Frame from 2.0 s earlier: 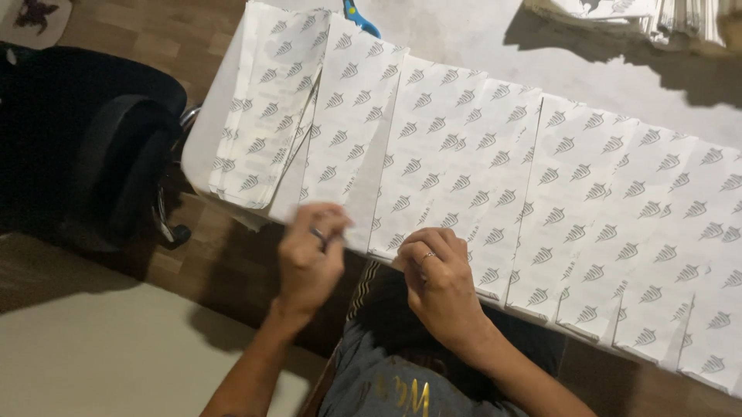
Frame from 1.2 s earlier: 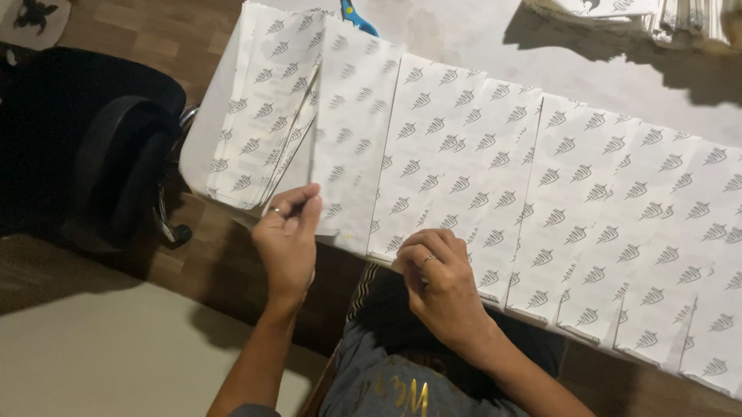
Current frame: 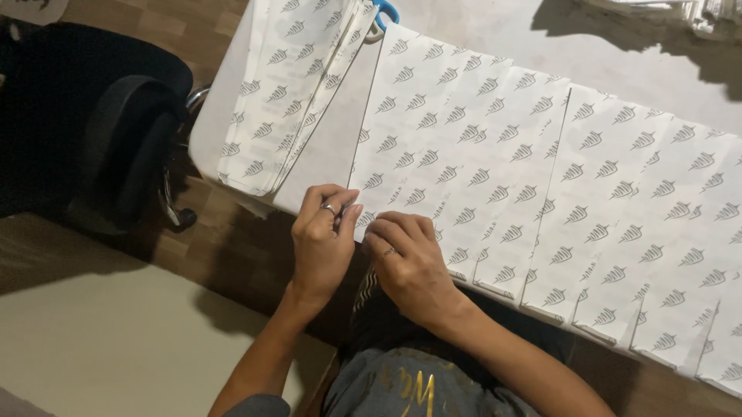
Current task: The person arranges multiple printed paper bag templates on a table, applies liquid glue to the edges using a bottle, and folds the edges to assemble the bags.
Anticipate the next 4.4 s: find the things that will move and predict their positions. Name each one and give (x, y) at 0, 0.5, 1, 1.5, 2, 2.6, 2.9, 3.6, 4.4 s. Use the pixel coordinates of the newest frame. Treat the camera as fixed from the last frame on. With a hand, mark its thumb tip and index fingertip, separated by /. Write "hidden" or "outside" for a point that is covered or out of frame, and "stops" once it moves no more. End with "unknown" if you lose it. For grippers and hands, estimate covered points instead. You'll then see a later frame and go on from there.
printed paper bag template: (402, 137) (398, 138) (399, 139) (419, 133) stops
left hand: (359, 203)/(355, 194) (351, 234)/(352, 229) (355, 226)/(347, 226) (356, 226)/(367, 223) (469, 249)/(484, 247) (740, 355)/(731, 363) outside outside outside
right hand: (367, 240)/(364, 239) (364, 236)/(364, 240) (364, 232)/(368, 239) (394, 250)/(393, 251) outside outside outside outside outside

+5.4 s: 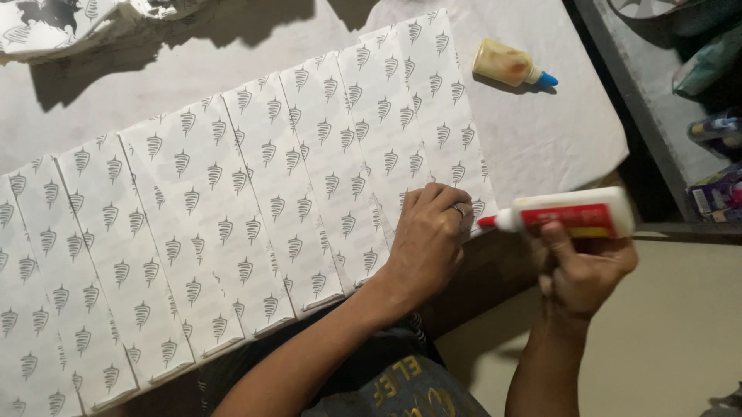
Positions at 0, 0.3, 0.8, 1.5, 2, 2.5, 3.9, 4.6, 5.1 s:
white glue bottle with red label: (566, 217) (612, 222) (526, 239) (552, 247) (519, 243) (504, 244) (482, 251) (401, 271) (424, 263)
left hand: (445, 226)/(466, 224) (440, 223)/(448, 213) (421, 249)/(417, 250) (419, 239)/(415, 247) (395, 250)/(418, 245) (364, 261)/(362, 262) (353, 266)/(363, 259) (322, 314)/(309, 296) (315, 299)/(306, 298)
right hand: (546, 220)/(574, 212) (600, 225)/(626, 212) (509, 250)/(535, 251) (538, 259)/(575, 271) (509, 255)/(559, 253) (494, 258)/(536, 247) (472, 265)/(526, 248) (384, 289)/(413, 253) (409, 283)/(440, 251)

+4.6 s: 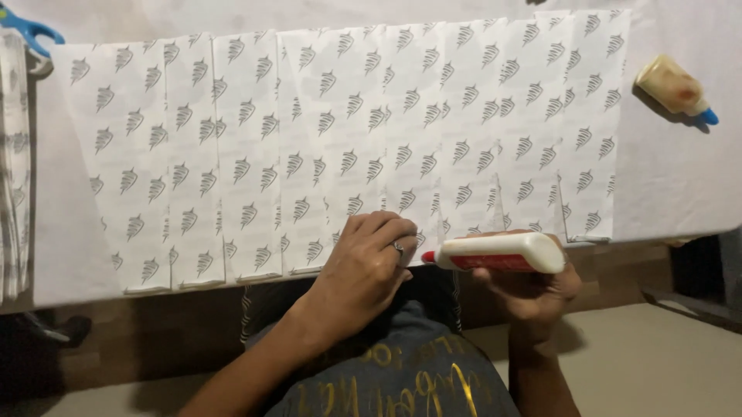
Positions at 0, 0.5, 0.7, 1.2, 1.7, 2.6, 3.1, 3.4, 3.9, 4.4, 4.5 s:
white glue bottle with red label: (499, 254) (524, 253) (491, 253) (553, 258) (443, 252) (433, 256) (485, 246) (410, 248) (360, 249) (380, 252) (367, 252)
left hand: (410, 270)/(410, 248) (414, 253)/(407, 249) (395, 246)/(409, 245) (379, 245)/(398, 232) (355, 268)/(352, 251) (351, 249)/(352, 249) (337, 252)/(340, 255) (296, 256)/(285, 267) (303, 282)/(295, 263) (300, 262)/(291, 262) (284, 257)/(291, 257)
right hand: (477, 265)/(514, 241) (504, 268)/(541, 247) (466, 270)/(489, 241) (533, 267)/(598, 259) (419, 268)/(452, 237) (413, 264)/(441, 246) (472, 256)/(508, 238) (388, 264)/(414, 241) (351, 270)/(367, 240) (363, 270)/(386, 239) (353, 269)/(374, 239)

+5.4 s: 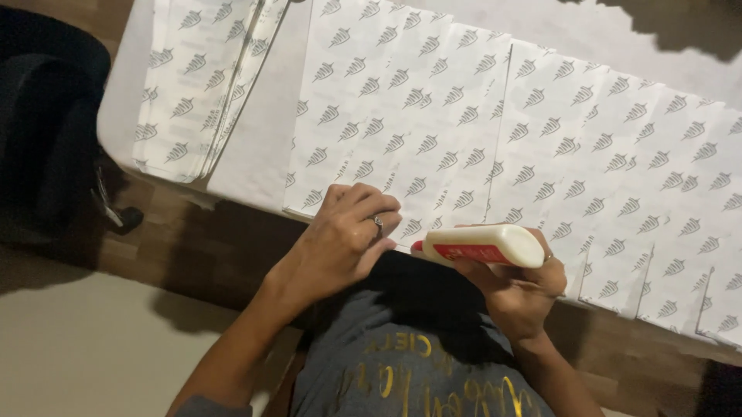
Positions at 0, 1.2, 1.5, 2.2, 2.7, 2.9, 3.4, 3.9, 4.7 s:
white glue bottle with red label: (480, 246) (457, 240) (492, 250) (350, 220) (401, 228) (359, 224) (406, 226) (300, 203) (293, 206)
left hand: (391, 243)/(391, 228) (391, 225)/(398, 225) (369, 218)/(373, 215) (337, 234)/(343, 216) (349, 227)/(345, 212) (343, 218)/(345, 211) (317, 202)/(315, 198) (294, 222)/(298, 194) (298, 213)/(301, 195)
right hand: (458, 258)/(490, 245) (449, 257)/(475, 234) (474, 260)/(504, 247) (377, 232)/(399, 205) (422, 243)/(446, 217) (380, 238)/(404, 211) (416, 233)/(442, 217) (341, 220)/(362, 187) (335, 221)/(354, 189)

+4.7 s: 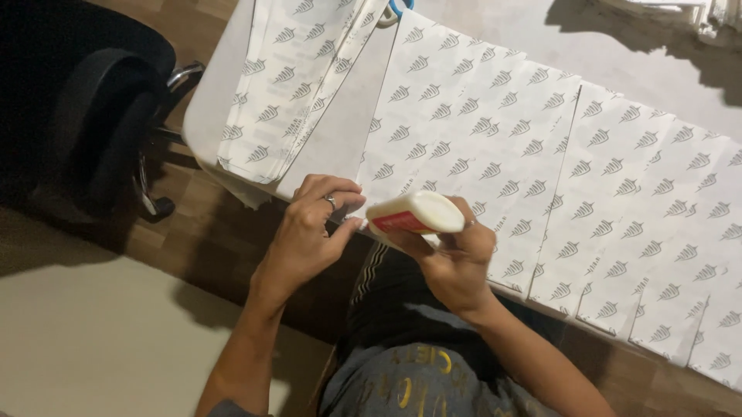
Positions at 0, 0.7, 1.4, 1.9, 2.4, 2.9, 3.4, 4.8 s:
white glue bottle with red label: (414, 215) (491, 228) outside outside stops
left hand: (358, 221)/(364, 204) (357, 218)/(381, 211) outside outside outside outside outside (733, 360)/(716, 352)
right hand: (398, 233)/(423, 205) (473, 246)/(499, 221) outside outside outside outside outside outside

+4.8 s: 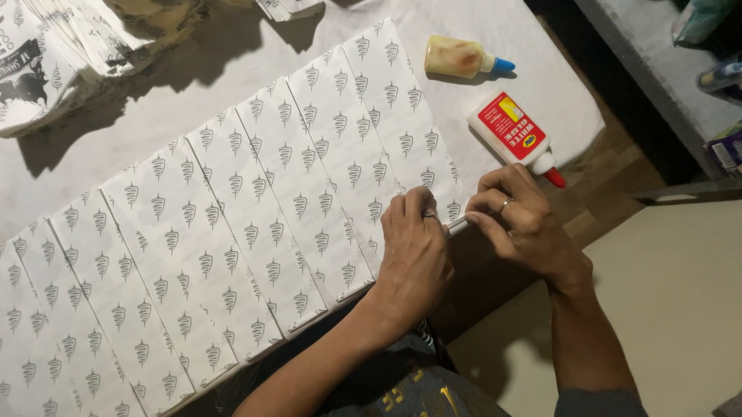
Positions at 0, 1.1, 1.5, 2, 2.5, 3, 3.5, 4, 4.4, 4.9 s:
left hand: (441, 232)/(435, 232) (443, 227)/(436, 226) (438, 229)/(437, 225) (390, 262)/(386, 256) (388, 262)/(384, 267) (392, 255)/(387, 257) (386, 255)/(382, 258) (388, 253)/(383, 249) (379, 264)/(382, 257) (332, 294)/(323, 299)
right hand: (465, 211)/(471, 208) (465, 201)/(468, 187) (462, 197)/(470, 182) (427, 257)/(415, 245) (443, 249)/(418, 245) (413, 241)/(417, 241) (409, 235)/(411, 229) (401, 239)/(407, 229) (411, 233)/(401, 226) (380, 288)/(359, 281)

